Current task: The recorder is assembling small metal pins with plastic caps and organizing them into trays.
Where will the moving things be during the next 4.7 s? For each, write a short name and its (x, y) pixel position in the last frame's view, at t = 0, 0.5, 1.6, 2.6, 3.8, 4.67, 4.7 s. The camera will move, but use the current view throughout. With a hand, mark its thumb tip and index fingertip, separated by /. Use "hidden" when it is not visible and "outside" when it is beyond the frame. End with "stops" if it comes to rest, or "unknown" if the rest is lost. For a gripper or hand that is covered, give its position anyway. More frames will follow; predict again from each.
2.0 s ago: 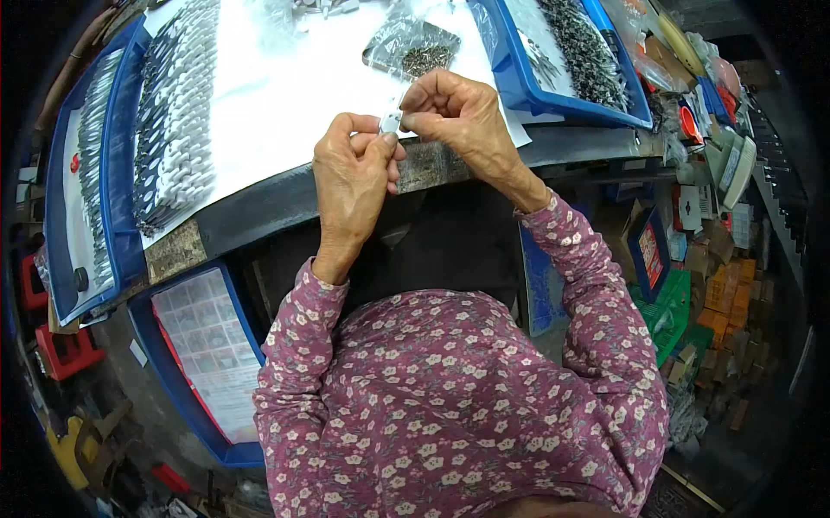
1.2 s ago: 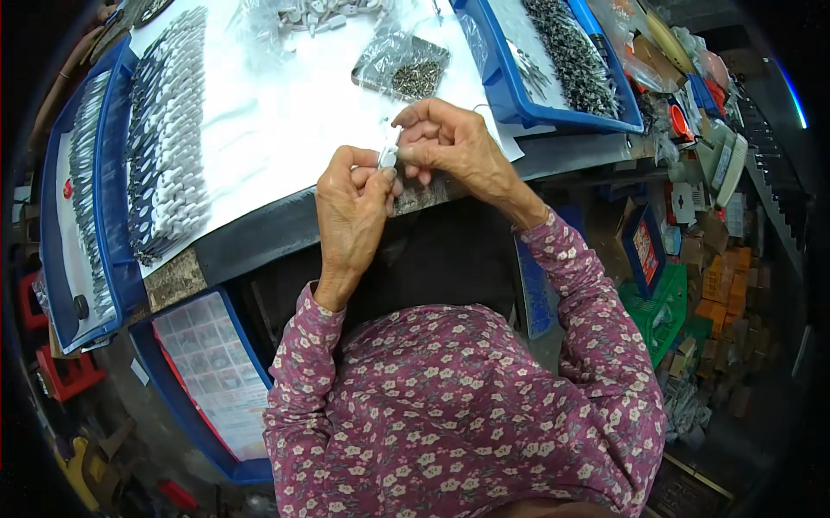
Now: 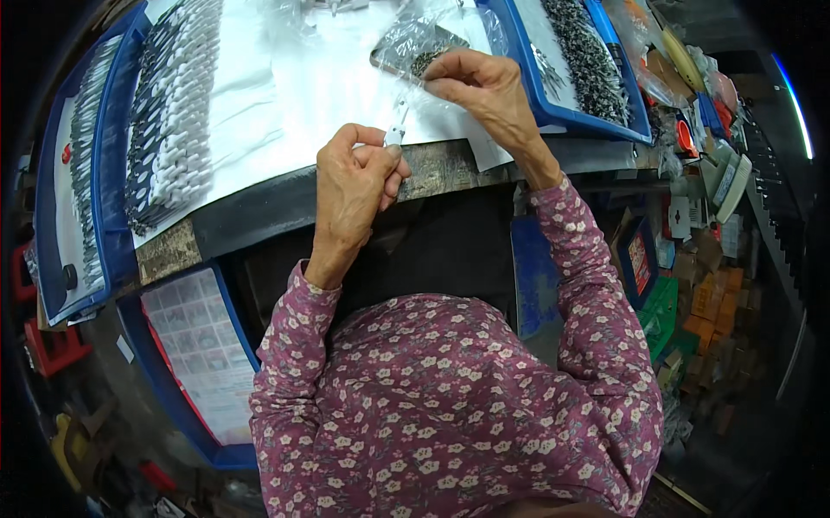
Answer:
metal drawing compass with white cap: (394, 136) (395, 137) (410, 142) (408, 168) (410, 183) (405, 174) (403, 174)
left hand: (395, 146)/(389, 144) (394, 148)/(389, 148) (408, 156)/(402, 144) (410, 178)/(404, 173) (410, 169)/(407, 185) (403, 178)/(397, 181) (401, 179)/(395, 181)
right hand: (433, 87)/(430, 82) (414, 137)/(407, 119) (430, 140)/(423, 117) (425, 151)/(411, 147) (425, 154)/(416, 157) (419, 153)/(405, 158) (418, 153)/(404, 157)

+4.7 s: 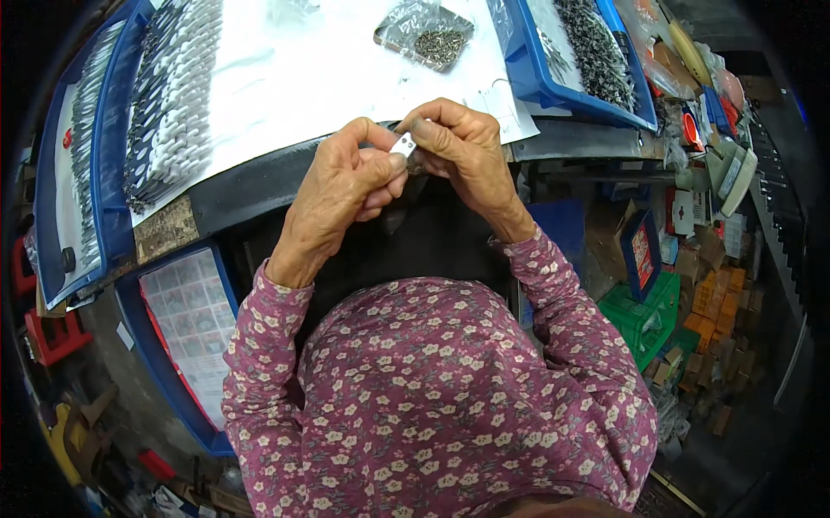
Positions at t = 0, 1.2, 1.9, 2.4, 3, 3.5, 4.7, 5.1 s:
metal drawing compass with white cap: (403, 146) (313, 58) (173, 64) (171, 71) (159, 84) hidden hidden hidden
left hand: (401, 151)/(395, 153) (300, 118)/(287, 63) (296, 145)/(296, 117) (298, 145)/(298, 117) (294, 145)/(296, 124) (138, 192)/(135, 173) (89, 188)/(85, 168) (54, 195)/(52, 186)
right hand: (419, 126)/(405, 130) (332, 58)/(326, 44) (182, 58)/(179, 49) (187, 63)/(176, 55) (168, 73)/(161, 70) (184, 51)/(177, 46) (447, 22)/(445, 13) (533, 20)/(533, 21)

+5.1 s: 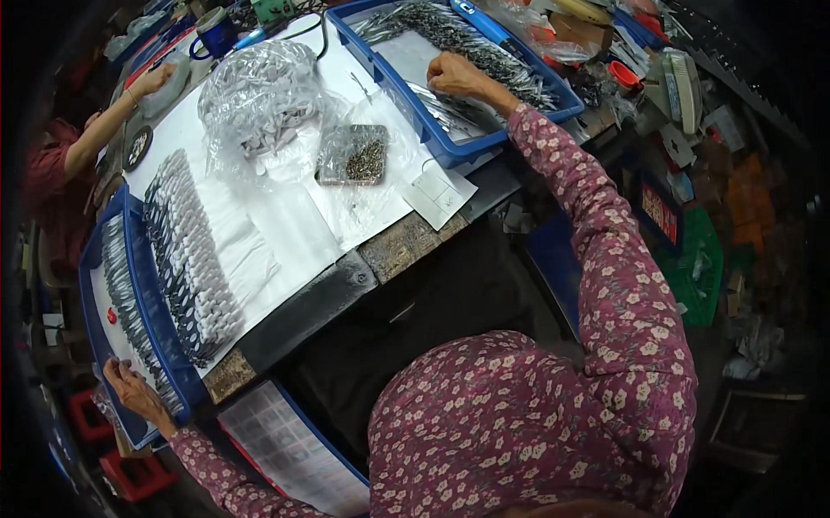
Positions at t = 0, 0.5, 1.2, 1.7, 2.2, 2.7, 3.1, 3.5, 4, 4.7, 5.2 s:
pointed metal compass leg: hidden (102, 348) (202, 325) (272, 322) (304, 302) (347, 313) (351, 314) (349, 314) (346, 332) (313, 263) (315, 267)
metal compass leg with lead clamp: hidden hidden (416, 70) (430, 39) (339, 238) (356, 313) (359, 315) (358, 318) (351, 329) (314, 259) (317, 264)
left hand: (119, 362)/(114, 355) (106, 354)/(94, 335) (193, 323)/(133, 312) (252, 315)/(231, 282) (290, 288)/(297, 275) (318, 285)/(323, 281) (323, 283)/(328, 281) (322, 284)/(329, 284) (330, 295)/(334, 298) (314, 265)/(314, 266) (318, 274)/(314, 275)
right hand: (432, 82)/(434, 81) (424, 87)/(428, 78) (434, 80)/(444, 79) (432, 56)/(421, 48) (347, 258)/(341, 253) (340, 303)/(321, 266) (341, 302)/(325, 270) (339, 303)/(322, 273) (334, 288)/(325, 285) (308, 243)/(307, 242) (298, 132)/(289, 129)

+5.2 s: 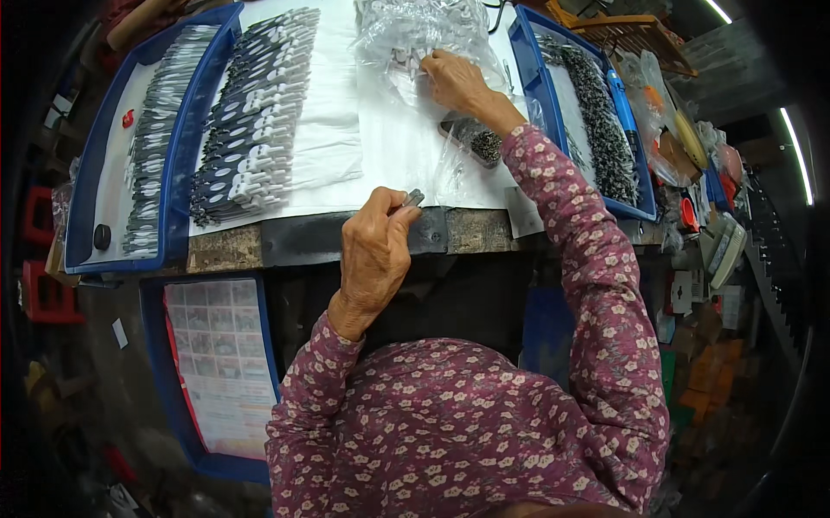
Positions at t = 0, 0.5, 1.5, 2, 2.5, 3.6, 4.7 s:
pointed metal compass leg: (410, 201) (408, 204) (405, 217) (395, 255) hidden hidden hidden
metal compass leg with lead clamp: (414, 199) (412, 203) (410, 214) (399, 254) hidden hidden hidden
white plastic compass cap: hidden (433, 72) (436, 195) (430, 235) (424, 319) (433, 361) (436, 358)
left hand: (409, 209)/(403, 207) (408, 213)/(400, 209) (407, 222)/(401, 218) (411, 252)/(406, 251) (410, 329)/(409, 317) (424, 368)/(425, 360) (427, 363)/(423, 360)
right hand: (435, 78)/(429, 70) (437, 81)/(438, 73) (455, 188)/(442, 177) (449, 230)/(437, 218) (433, 324)/(425, 309) (439, 365)/(441, 359) (441, 364)/(437, 353)

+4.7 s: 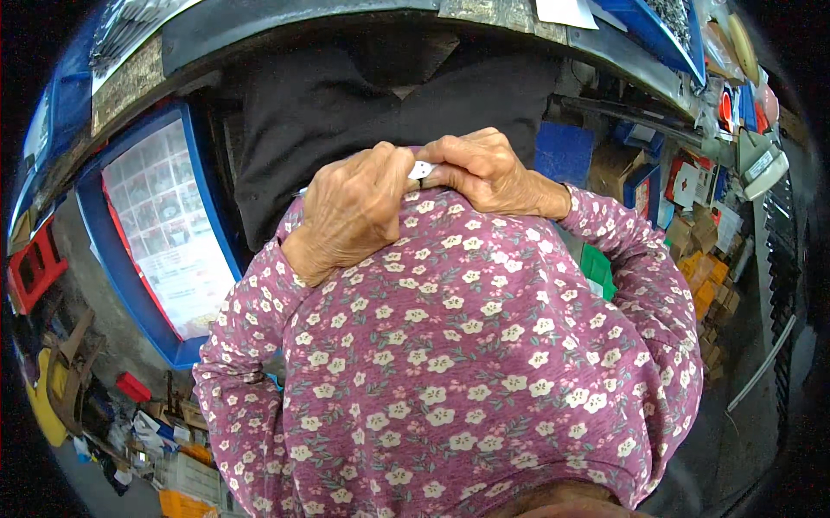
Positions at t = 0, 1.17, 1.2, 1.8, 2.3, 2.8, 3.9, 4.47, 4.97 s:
white plastic compass cap: (420, 170) (429, 159) (428, 154) (411, 92) (399, 81) (400, 29) outside outside outside
left hand: (408, 177)/(400, 172) (407, 163)/(408, 152) (407, 160)/(408, 150) (396, 102)/(394, 92) (386, 89)/(383, 82) (387, 47)/(387, 36) outside outside outside
right hand: (427, 178)/(423, 163) (432, 170)/(428, 153) (437, 162)/(432, 145) outside outside outside outside outside outside

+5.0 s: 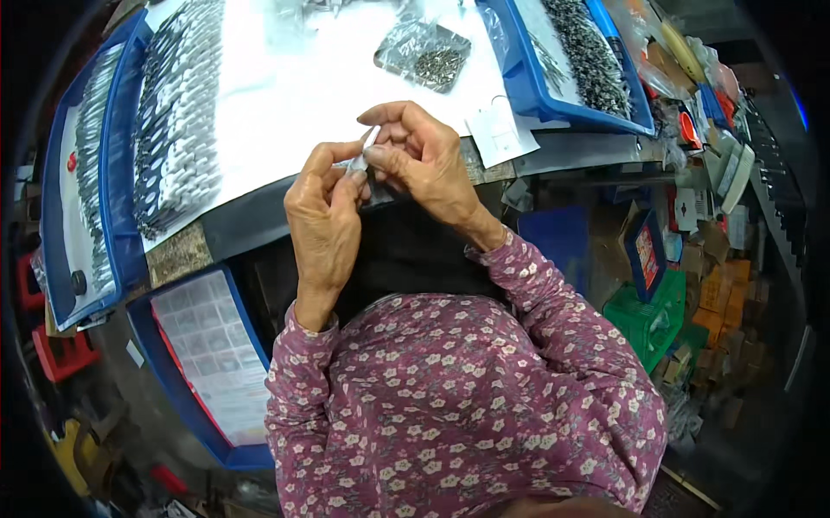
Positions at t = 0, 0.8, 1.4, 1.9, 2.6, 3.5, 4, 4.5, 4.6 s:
white plastic compass cap: (362, 157) (358, 164) (359, 166) (354, 167) (353, 166) (345, 196) stops
left hand: (357, 174)/(363, 153) (354, 180)/(357, 159) (355, 183)/(358, 162) (354, 177)/(351, 158) (352, 179)/(344, 164) (344, 208)/(343, 204) (350, 193)/(345, 203) (340, 197)/(342, 209) (338, 199)/(341, 211)
right hand: (370, 149)/(365, 119) (437, 69)/(438, 64) (443, 66)/(439, 67) (374, 159)/(372, 151) (371, 161)/(373, 151) (354, 178)/(345, 177) (353, 176)/(345, 175) (352, 178)/(344, 181) (352, 178)/(344, 182)

